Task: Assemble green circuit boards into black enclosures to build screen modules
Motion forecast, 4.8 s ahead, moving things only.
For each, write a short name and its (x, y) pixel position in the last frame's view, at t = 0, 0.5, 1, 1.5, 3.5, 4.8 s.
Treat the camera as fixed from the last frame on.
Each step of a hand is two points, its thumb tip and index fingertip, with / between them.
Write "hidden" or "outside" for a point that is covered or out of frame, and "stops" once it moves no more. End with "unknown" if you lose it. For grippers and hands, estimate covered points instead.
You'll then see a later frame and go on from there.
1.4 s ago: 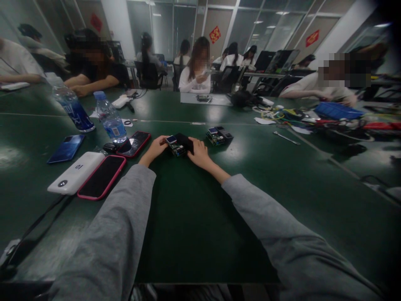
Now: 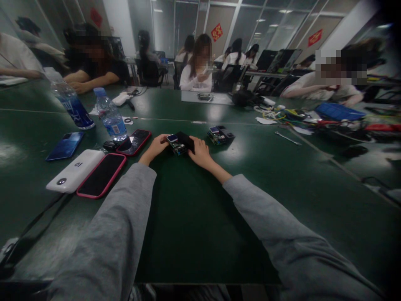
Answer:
green circuit board: (176, 144) (176, 144) (176, 144) (176, 144) (176, 144) (180, 152)
black enclosure: (185, 140) (186, 141) (186, 140) (186, 140) (350, 196) (342, 195)
right hand: (190, 150)/(190, 137) (190, 150)/(190, 137) (190, 150)/(191, 137) (189, 145)/(190, 137) (325, 177)/(352, 161) (191, 150)/(187, 146)

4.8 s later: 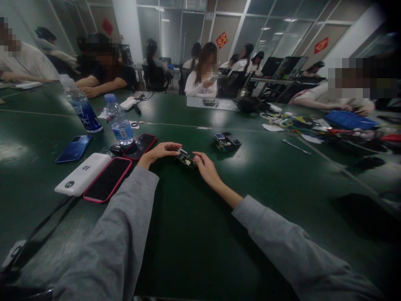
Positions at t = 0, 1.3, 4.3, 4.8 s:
black enclosure: (362, 213) (362, 213) (362, 213) (333, 202)
left hand: (178, 155)/(182, 146) (175, 147)/(178, 142) stops

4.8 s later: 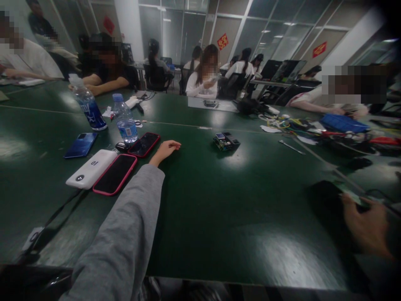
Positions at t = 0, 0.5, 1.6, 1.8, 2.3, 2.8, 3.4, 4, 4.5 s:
green circuit board: hidden (321, 187) (182, 156) stops
black enclosure: (322, 196) (313, 193) (183, 160) stops

